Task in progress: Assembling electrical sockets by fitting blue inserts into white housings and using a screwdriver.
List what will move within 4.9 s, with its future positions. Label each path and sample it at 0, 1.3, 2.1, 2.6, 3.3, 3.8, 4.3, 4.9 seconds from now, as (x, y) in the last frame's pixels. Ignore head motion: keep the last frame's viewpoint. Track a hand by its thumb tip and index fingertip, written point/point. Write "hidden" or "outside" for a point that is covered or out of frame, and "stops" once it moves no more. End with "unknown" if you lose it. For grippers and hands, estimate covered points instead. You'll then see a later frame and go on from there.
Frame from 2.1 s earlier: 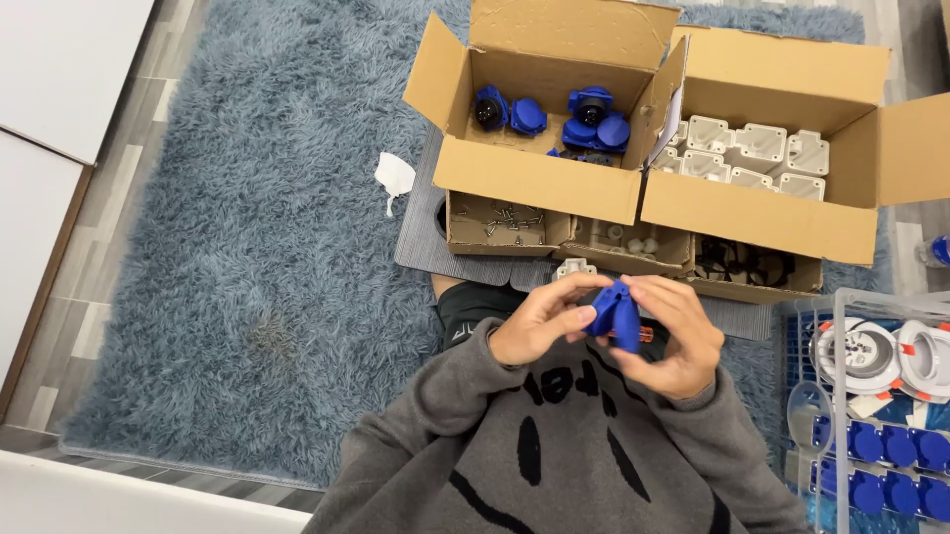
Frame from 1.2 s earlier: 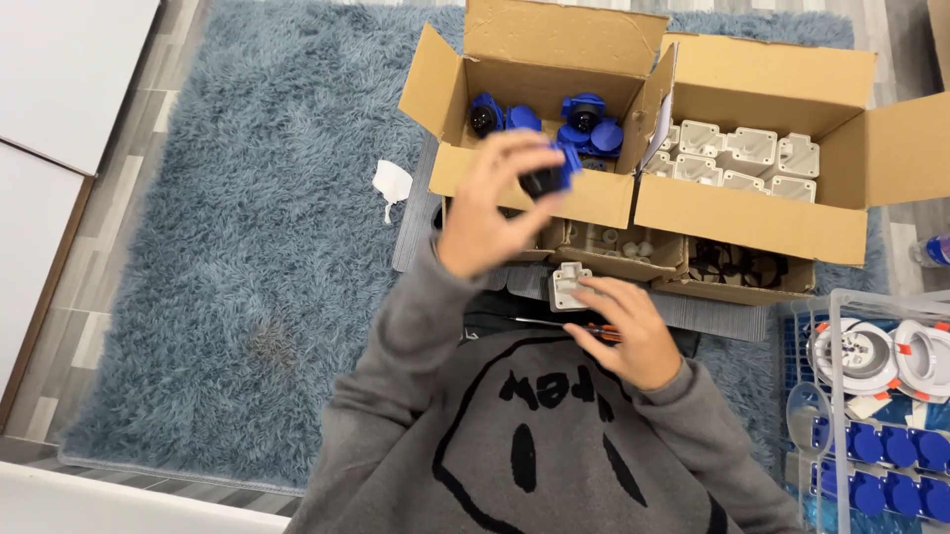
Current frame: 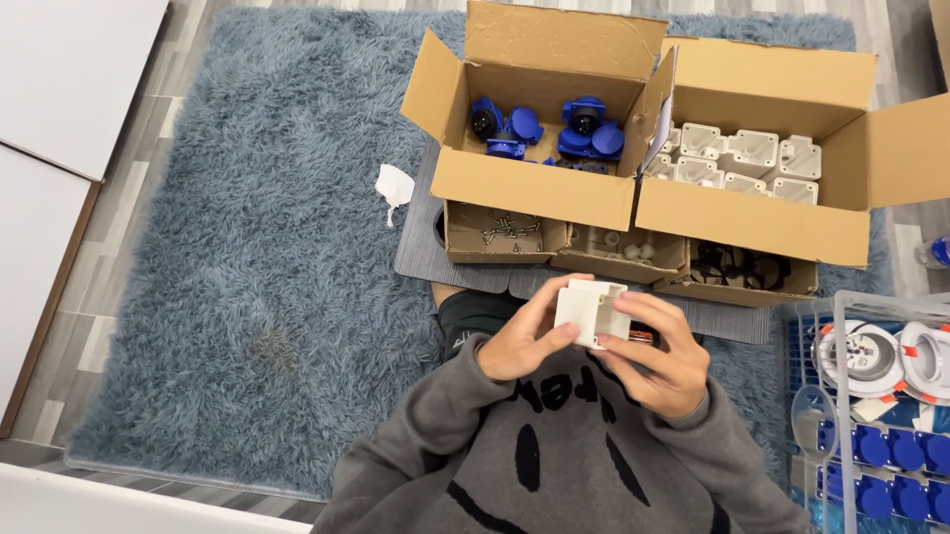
empty white socket housing: (592, 313) (601, 316) (593, 305) (599, 310) (590, 310) (591, 311) (608, 329) (591, 315)
left hand: (576, 325)/(590, 274) (589, 355)/(592, 293) (579, 323)/(578, 260) (586, 336)/(587, 272) (589, 331)/(587, 266) (594, 340)/(581, 264) (570, 317)/(593, 282) (587, 346)/(584, 275)
right hand: (597, 342)/(601, 340) (623, 344)/(625, 278) (594, 344)/(606, 304) (617, 330)/(620, 276) (607, 334)/(611, 279) (589, 347)/(623, 296) (588, 351)/(621, 304) (611, 354)/(610, 278)

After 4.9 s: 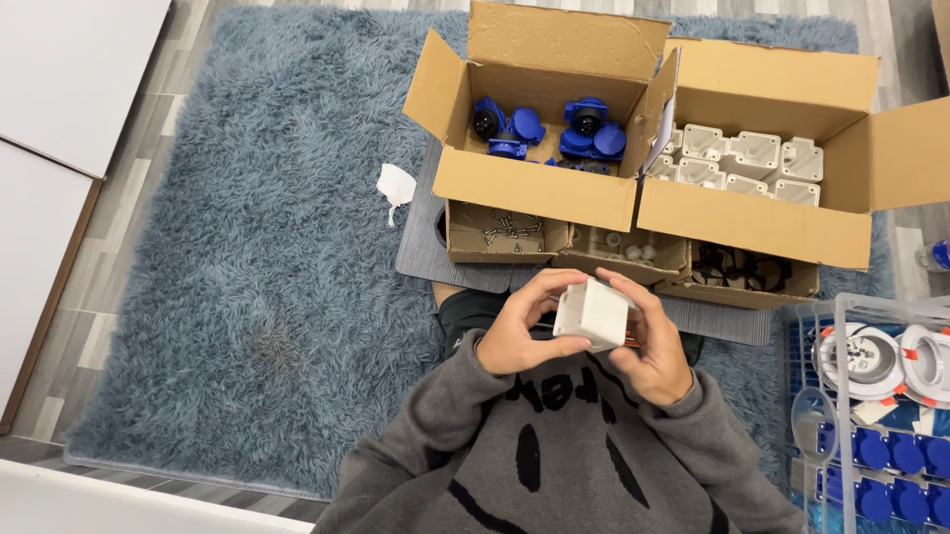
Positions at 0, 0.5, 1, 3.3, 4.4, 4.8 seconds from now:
empty white socket housing: (592, 314) (606, 311) (588, 320) (831, 162) stops
assembled white and blue socket: hidden hidden hidden hidden outside (655, 344)
left hand: (588, 346)/(585, 275) (591, 343)/(582, 270) (593, 339)/(591, 281) (580, 321)/(580, 313) (582, 319)/(586, 307) (596, 318)/(601, 298)
right hand: (611, 354)/(611, 278) (592, 341)/(627, 272) (582, 352)/(604, 284) unknown

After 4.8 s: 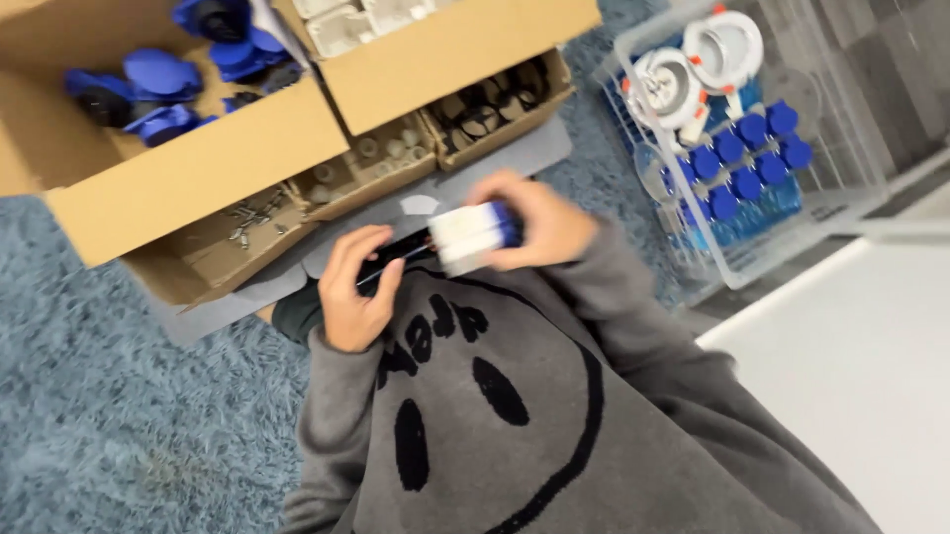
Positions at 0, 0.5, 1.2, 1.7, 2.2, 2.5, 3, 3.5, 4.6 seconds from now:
assembled white and blue socket: (475, 236) (382, 238) (384, 234) (393, 243) (395, 248) (395, 250) (392, 252) (396, 254) (410, 244)
left hand: (398, 257)/(390, 232) (371, 254)/(363, 222) (393, 240)/(363, 235) (386, 247)/(374, 232) (380, 254)/(370, 242) (391, 255)/(370, 243) (334, 261)/(343, 235) (336, 267)/(334, 247) (407, 241)/(397, 239)
right hand: (479, 264)/(471, 201) (400, 258)/(380, 213) (403, 249)/(382, 208) (412, 258)/(387, 216) (413, 259)/(391, 219) (412, 260)/(391, 220) (414, 257)/(392, 217) (415, 257)/(395, 216) (418, 251)/(406, 205)

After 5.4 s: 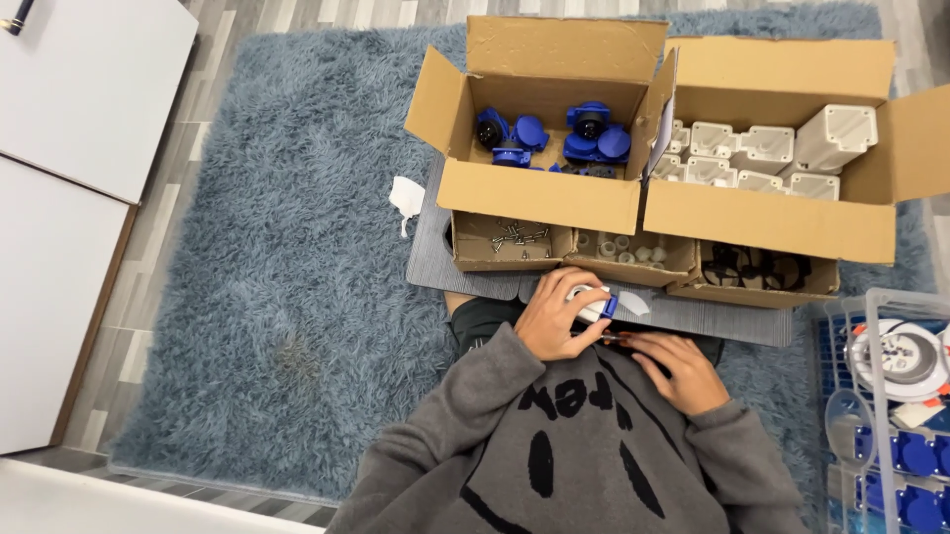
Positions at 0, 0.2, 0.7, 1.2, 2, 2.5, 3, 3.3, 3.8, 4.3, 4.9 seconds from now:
orange-handled screwdriver: (615, 338) (616, 339) (692, 357) (727, 348) (720, 346) (718, 345) (714, 344) (710, 348) (709, 343) (708, 338) (712, 345)
left hand: (609, 320)/(610, 292) (608, 318)/(609, 290) (604, 317)/(604, 288) (601, 318)/(603, 289) (601, 317)/(601, 287) stops
right hand: (637, 354)/(629, 341) (629, 351)/(624, 332) (723, 376)/(715, 354) (786, 365)/(784, 352) (776, 363)/(775, 350) (775, 342)/(758, 359) (753, 371)/(755, 346) (765, 348)/(746, 339) (749, 358)/(745, 338) (750, 356)/(759, 332) (752, 365)/(757, 340)

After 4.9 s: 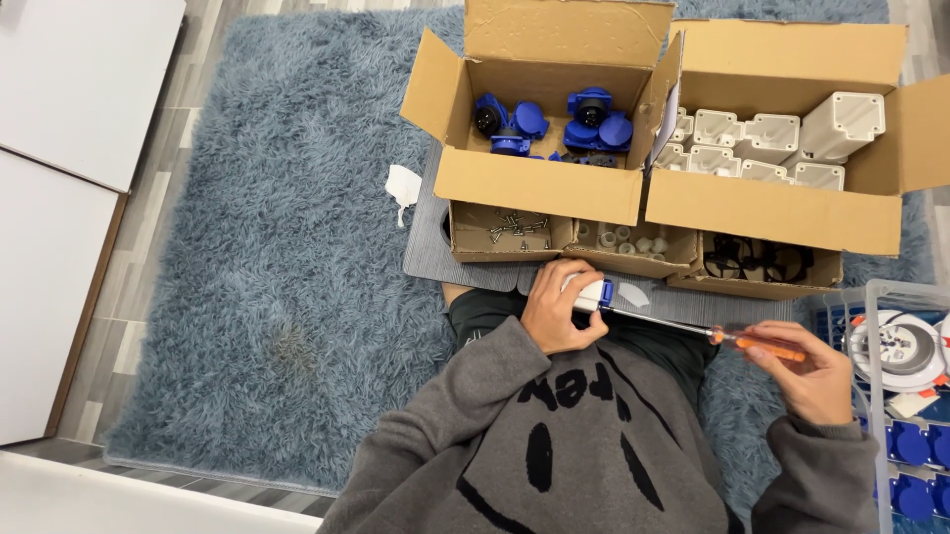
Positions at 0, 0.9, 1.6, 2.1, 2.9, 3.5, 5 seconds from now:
left hand: (595, 310)/(598, 273) (595, 311)/(598, 273) (593, 315)/(595, 276) (589, 314)/(593, 278) (592, 315)/(594, 277) (600, 308)/(603, 280) (568, 321)/(590, 305)
right hand: (754, 355)/(759, 331) (762, 335)/(749, 328) (758, 347)/(762, 325) (750, 347)/(752, 331) (757, 342)/(747, 328) (767, 357)/(772, 345) (779, 352)/(774, 348)

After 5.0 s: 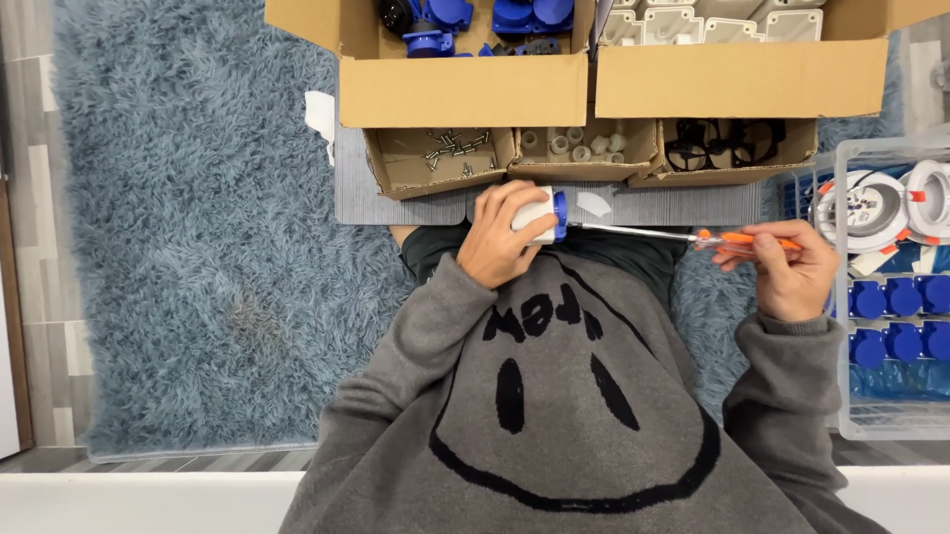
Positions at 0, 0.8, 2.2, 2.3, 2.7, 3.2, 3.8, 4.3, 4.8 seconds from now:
orange-handled screwdriver: (695, 237) (684, 238) (676, 240) (675, 239) (676, 229) (686, 228) stops
left hand: (533, 236)/(554, 217) (543, 231)/(563, 204) (562, 234)/(565, 204) (560, 234)/(564, 204) (560, 228)/(565, 199) (554, 230)/(569, 201) (560, 227)/(569, 200) stops
right hand: (760, 238)/(755, 233) (744, 237)/(741, 233) (725, 232)/(723, 244) (719, 241)/(718, 237) (728, 242)/(726, 220) (730, 255)/(736, 225) (730, 244)/(736, 221) (727, 240)/(725, 222) (733, 225)/(721, 216)

